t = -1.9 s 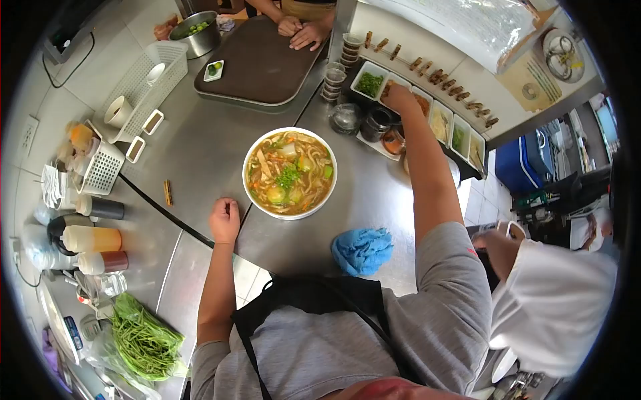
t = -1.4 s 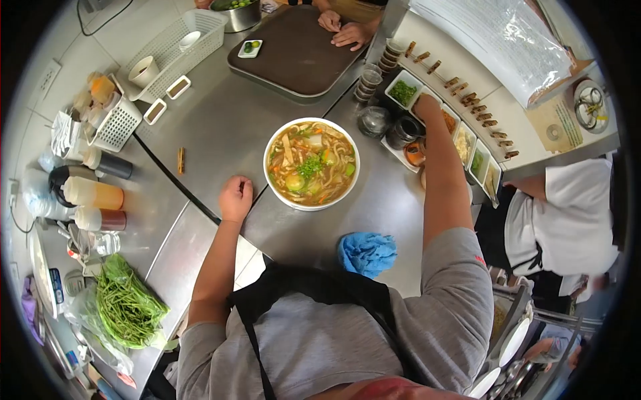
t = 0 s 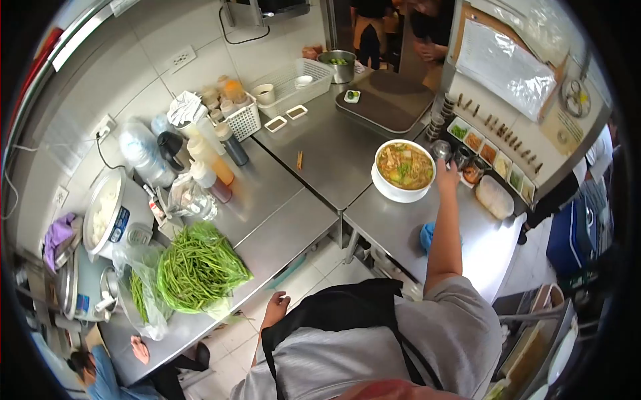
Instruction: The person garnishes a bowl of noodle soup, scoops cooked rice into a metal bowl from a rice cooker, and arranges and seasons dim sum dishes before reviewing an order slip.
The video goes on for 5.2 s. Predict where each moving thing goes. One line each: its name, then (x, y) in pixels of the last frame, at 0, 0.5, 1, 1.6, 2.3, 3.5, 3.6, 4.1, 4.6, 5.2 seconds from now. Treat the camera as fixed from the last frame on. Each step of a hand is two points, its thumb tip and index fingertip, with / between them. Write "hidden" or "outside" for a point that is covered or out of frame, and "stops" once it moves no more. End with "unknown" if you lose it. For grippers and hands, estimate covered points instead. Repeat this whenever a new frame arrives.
white bowl of noodle soup on a plate: (405, 167) (401, 163) (373, 139) (375, 76) (375, 76) (375, 76) (375, 76) (375, 76) (375, 76) hidden
wooden clothespin: (301, 159) (301, 159) (301, 159) (301, 159) hidden (326, 159) (326, 158) (327, 140) hidden hidden
left hand: (289, 298)/(285, 293) (252, 324)/(246, 322) (200, 289)/(196, 284) (176, 277)/(172, 273) (212, 270)/(222, 264) (321, 165)/(321, 164) (316, 167)/(313, 160) (313, 157)/(315, 155) (309, 161)/(306, 153) (314, 165)/(308, 154)
right hand: (434, 162)/(446, 158) (429, 175)/(415, 172) (393, 152)/(387, 158) (300, 159)/(309, 142) (357, 160)/(355, 155) (330, 158)/(330, 156) (329, 158)/(328, 156) (329, 140)/(329, 137) (321, 154)/(318, 152) (328, 151)/(327, 150)

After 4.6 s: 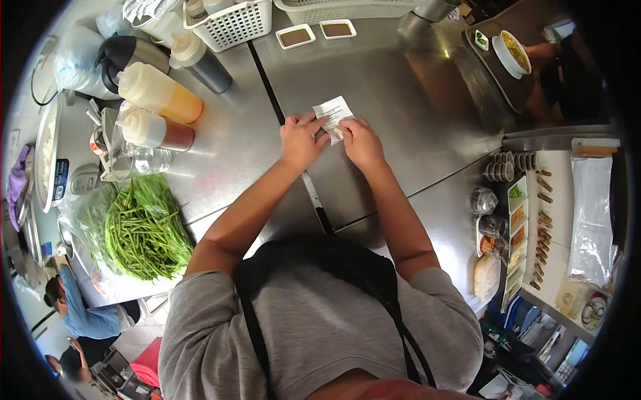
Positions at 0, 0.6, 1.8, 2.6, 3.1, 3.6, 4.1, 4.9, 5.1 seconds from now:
wooden clothespin: hidden hidden (418, 135) (516, 211) hidden hidden hidden hidden hidden
right hand: (346, 130)/(343, 122) (360, 127)/(359, 121) (427, 130)/(432, 118) (526, 225)/(526, 223) (549, 211)/(551, 211) (469, 155)/(471, 165) (165, 325)/(144, 315) (104, 328)/(115, 331) (69, 308)/(71, 304)

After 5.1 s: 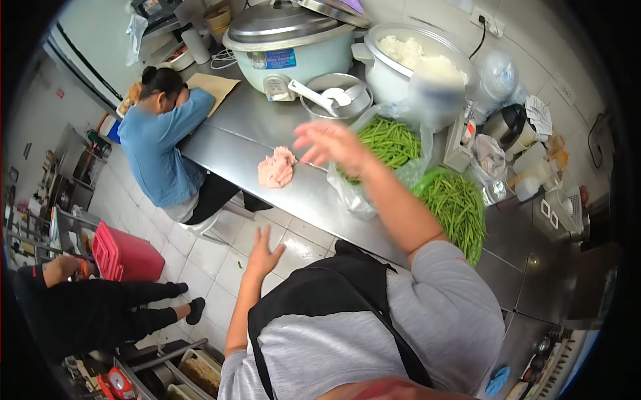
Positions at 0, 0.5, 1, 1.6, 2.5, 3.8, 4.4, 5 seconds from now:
small metal bowl: hidden (341, 97) (348, 97) (334, 97) (336, 88) (326, 69) (327, 62) (320, 77)
white plastic rice paddle: (342, 96) (326, 84) (354, 71) (355, 69) (352, 68) (348, 95) (340, 84) (351, 103)
long-handled white plastic spoon: (312, 96) (312, 96) (308, 66) (348, 42) stops
left hand: (282, 247)/(267, 226) (280, 110)/(275, 105) (304, 60)/(298, 57) (324, 85)/(321, 85) (323, 81)/(328, 78) (316, 75)/(315, 53) (317, 70)/(316, 48) (309, 84)/(307, 65)
right hand: (311, 129)/(300, 131) (343, 87)/(346, 86) (366, 91)/(372, 86) (360, 92)/(368, 85) (372, 88)/(371, 80) (376, 110)/(370, 101) (359, 93)/(360, 88) (374, 120)/(373, 108)

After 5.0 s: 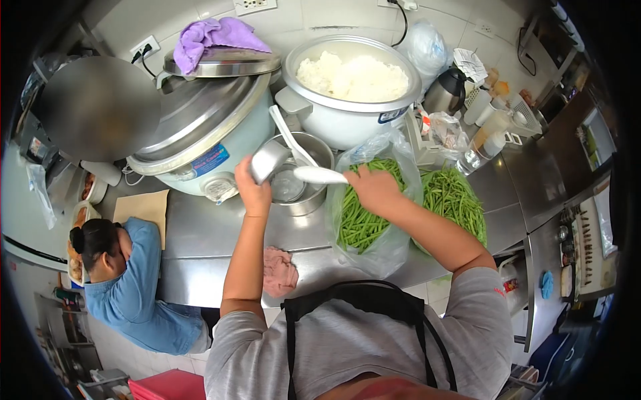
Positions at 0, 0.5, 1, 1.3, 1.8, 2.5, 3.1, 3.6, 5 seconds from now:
small metal bowl: (268, 161) (283, 105) (307, 45) (314, 46) (315, 47) (327, 57) (322, 55) (322, 54) (346, 53)
white plastic rice paddle: (319, 175) (388, 63) (418, 82) (414, 80) (362, 95) (361, 54) (359, 92) (379, 99) (366, 49)
left hand: (260, 176)/(248, 156) (269, 119)/(277, 105) (297, 48)/(296, 48) (303, 50)/(303, 51) (305, 50)/(309, 49) (314, 52)/(324, 56) (312, 50)/(319, 56) (314, 52)/(319, 52) (335, 60)/(341, 55)
right hand: (357, 185)/(350, 172) (418, 74)/(411, 66) (389, 82)/(387, 79) (385, 87)/(377, 86) (372, 94)/(358, 90) (381, 57)/(371, 49) (375, 90)/(359, 88) (384, 95)/(370, 89) (375, 53)/(364, 51)

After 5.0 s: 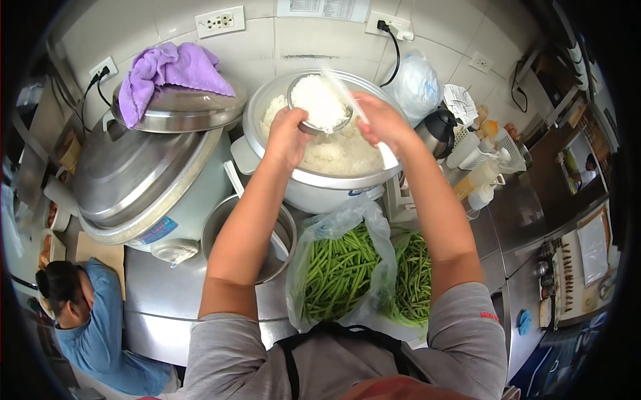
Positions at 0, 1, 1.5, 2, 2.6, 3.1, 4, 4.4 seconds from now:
small metal bowl: (319, 102) (317, 107) (306, 104) (279, 89) (285, 96) (313, 104) (311, 107) (321, 113)
white plastic rice paddle: (347, 98) (332, 100) (314, 77) (311, 131) (356, 133) (354, 77) (324, 107) (327, 106)
left hand: (304, 112)/(314, 103) (312, 112)/(316, 105) (295, 103)/(302, 101) (270, 95)/(273, 92) (274, 101)/(282, 95) (303, 110)/(311, 103) (304, 116)/(311, 106) (309, 117)/(317, 109)
right hand: (357, 105)/(344, 99) (344, 113)/(341, 105) (364, 105)/(338, 73) (328, 127)/(326, 126) (373, 134)/(370, 138) (376, 99)/(369, 80) (343, 113)/(333, 112) (346, 111)/(340, 109)

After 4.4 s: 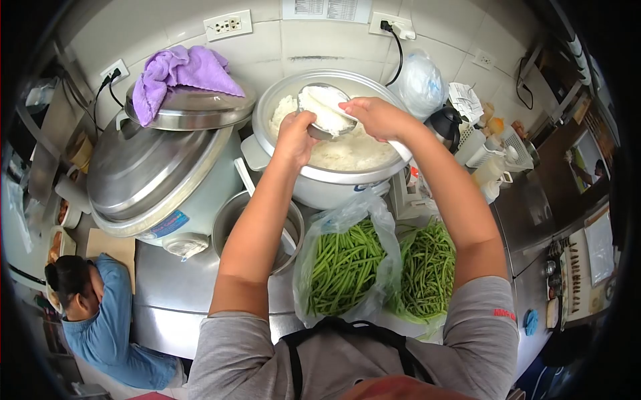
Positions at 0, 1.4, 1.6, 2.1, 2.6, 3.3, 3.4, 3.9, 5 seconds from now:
small metal bowl: (327, 111) (330, 110) (301, 104) (236, 167) (372, 316) outside outside hidden hidden
white plastic rice paddle: (332, 104) (338, 99) (378, 107) (290, 236) hidden hidden hidden hidden hidden
left hand: (315, 115)/(323, 107) (313, 110)/(321, 105) (285, 106)/(294, 98) (202, 181)/(226, 153) (340, 324)/(363, 294) outside unknown
right hand: (350, 109)/(344, 107) (361, 105)/(356, 100) (402, 130)/(394, 104) (270, 237)/(267, 224) (419, 342)/(383, 318) unknown

